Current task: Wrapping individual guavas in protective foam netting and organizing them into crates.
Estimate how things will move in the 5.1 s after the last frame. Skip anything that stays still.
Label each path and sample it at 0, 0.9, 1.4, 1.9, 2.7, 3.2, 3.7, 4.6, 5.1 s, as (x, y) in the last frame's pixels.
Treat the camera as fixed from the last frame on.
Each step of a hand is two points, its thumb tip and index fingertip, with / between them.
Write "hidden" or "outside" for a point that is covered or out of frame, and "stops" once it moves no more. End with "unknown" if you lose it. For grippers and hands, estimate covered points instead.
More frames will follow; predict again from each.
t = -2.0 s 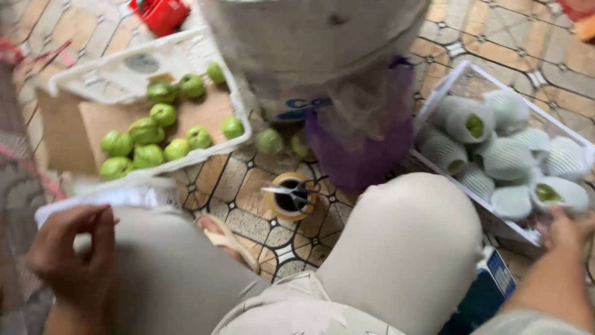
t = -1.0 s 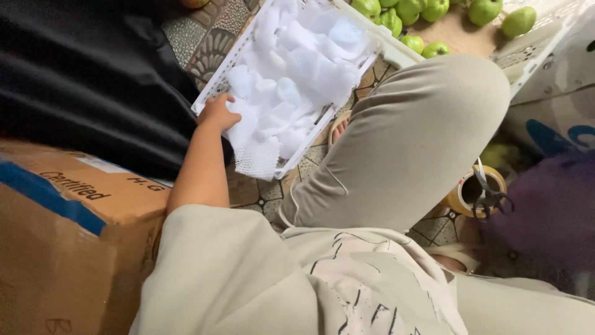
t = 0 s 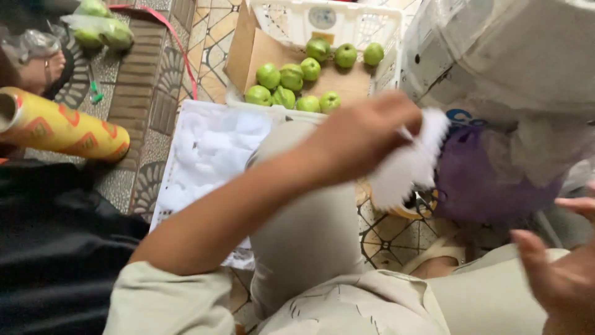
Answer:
white foam net sleeve: (409, 160) hidden hidden hidden (502, 220) (488, 227) (502, 226) (545, 230) (536, 237)
pair of green guavas: (280, 76) (280, 76) (274, 77) (276, 74) (495, 60) (498, 132) (502, 131) (509, 153) (488, 181)
left hand: (389, 138)/(399, 135) (403, 77)/(409, 63) (294, 74)/(296, 64) (299, 89)/(293, 54) (466, 40)/(486, 64) (503, 134)/(464, 117) (508, 153)/(480, 114) (506, 194)/(500, 126) (499, 210)/(503, 168)

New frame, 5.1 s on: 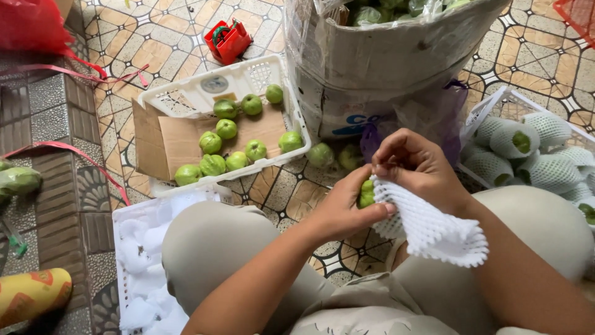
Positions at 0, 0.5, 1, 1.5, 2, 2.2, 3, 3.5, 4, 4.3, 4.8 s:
white foam net sleeve: (428, 221) (401, 208) (420, 214) (396, 184) (390, 181) (374, 182) (353, 179) (361, 182) (371, 185) stops
pair of green guavas: (374, 193) (368, 179) (383, 195) (373, 178) (369, 163) (357, 167) (355, 184) (361, 179) (368, 185) (361, 189) (362, 193)
left hand: (393, 212)/(388, 170) (386, 187)/(366, 160) (399, 230)/(376, 166) (369, 197)/(350, 153) (355, 188)/(345, 146) (347, 162)/(337, 157) (319, 137)/(304, 122) (339, 145)/(368, 141) (349, 160)/(369, 167) (338, 157)/(375, 161) (332, 158)/(382, 165)
right hand: (373, 166)/(377, 153) (382, 145)/(393, 145) (376, 160)/(381, 152) (384, 132)/(375, 140) (393, 134)/(365, 136) (379, 141)/(357, 140) (366, 148)/(347, 144) (371, 155)/(370, 143) (401, 125)/(401, 149) (400, 123)/(394, 148) (404, 124)/(382, 146)

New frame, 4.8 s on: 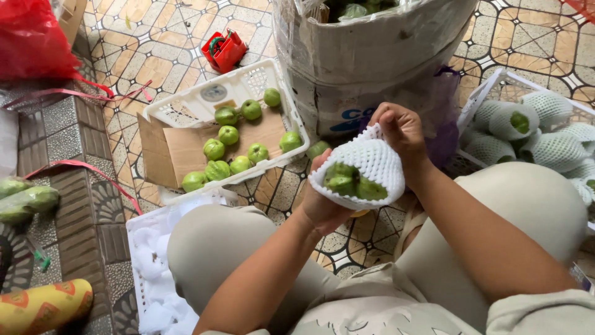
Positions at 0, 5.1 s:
left hand: (324, 147)/(373, 150) (257, 226)/(248, 217)
right hand: (389, 108)/(373, 132) (426, 227)/(408, 183)

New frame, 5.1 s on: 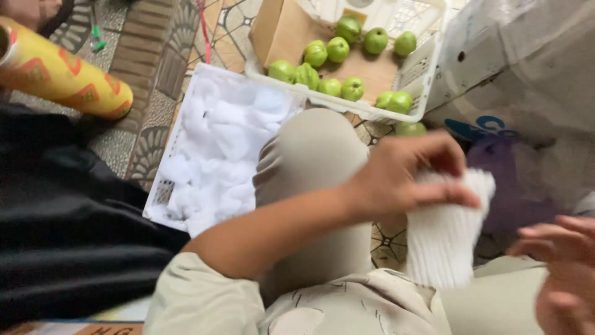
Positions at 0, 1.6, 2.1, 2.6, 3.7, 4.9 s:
white foam net sleeve: (446, 228) hidden (508, 220) (567, 253) (589, 269) outside
large round green guava: (282, 72) (285, 75) (290, 52) (539, 93) outside outside
left hand: (461, 190)/(446, 170) (298, 86)/(288, 63) (307, 64)/(284, 37) (551, 77)/(530, 78) outside/(592, 146) (577, 265)/(582, 210)

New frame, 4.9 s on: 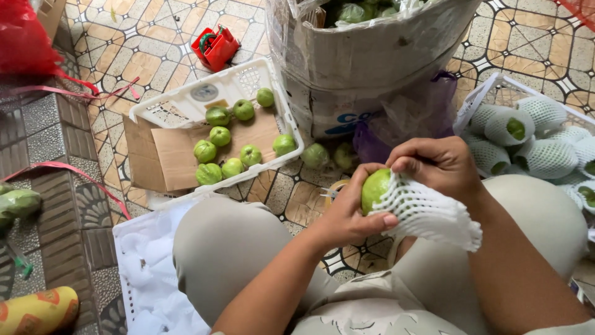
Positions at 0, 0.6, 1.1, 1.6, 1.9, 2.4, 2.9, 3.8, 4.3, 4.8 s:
white foam net sleeve: (428, 210) (383, 165) (357, 130) (351, 141) (356, 147) (359, 155) (354, 160) (359, 205) (350, 206) (352, 207)
large round green guava: (383, 192) (375, 176) (355, 155) (352, 165) (355, 170) (355, 174) (356, 182) (362, 183) (354, 184) (353, 188)
left hand: (393, 220)/(386, 171) (340, 173)/(341, 147) (359, 178)/(320, 131) (369, 197)/(323, 131) (375, 193)/(336, 145) (372, 196)/(338, 140) (377, 205)/(334, 137) (346, 163)/(350, 166) (330, 155)/(334, 158) (336, 162)/(333, 162)
right hand: (388, 160)/(388, 165) (373, 139)/(382, 121) (365, 173)/(378, 119) (381, 144)/(369, 137) (376, 140)/(377, 146) (358, 178)/(363, 134) (359, 164)/(360, 160) (350, 204)/(346, 158) (348, 209)/(346, 161) (344, 199)/(344, 167)

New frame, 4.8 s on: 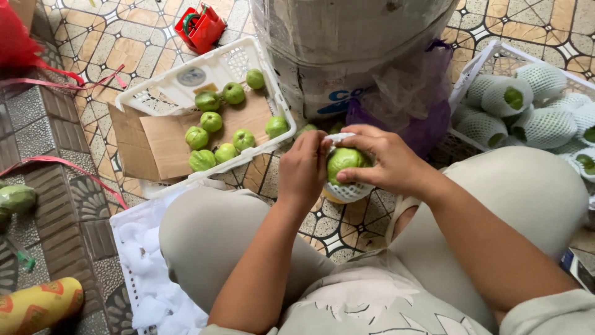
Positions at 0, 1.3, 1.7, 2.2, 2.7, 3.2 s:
white foam net sleeve: (348, 186) (338, 144) (361, 167) (368, 164) (352, 150) (343, 149)
large round green guava: (348, 167) (338, 145) (361, 166) (367, 172) (354, 152) (341, 150)
left hand: (329, 140)/(326, 141) (361, 170)/(303, 129) (379, 189)/(341, 137) (363, 184)/(359, 141) (360, 171)/(348, 133) (306, 163)/(336, 134)
right hand: (339, 178)/(337, 145) (361, 151)/(351, 126) (382, 123)/(343, 122) (397, 110)/(387, 126) (374, 148)/(362, 109) (345, 170)/(352, 110)

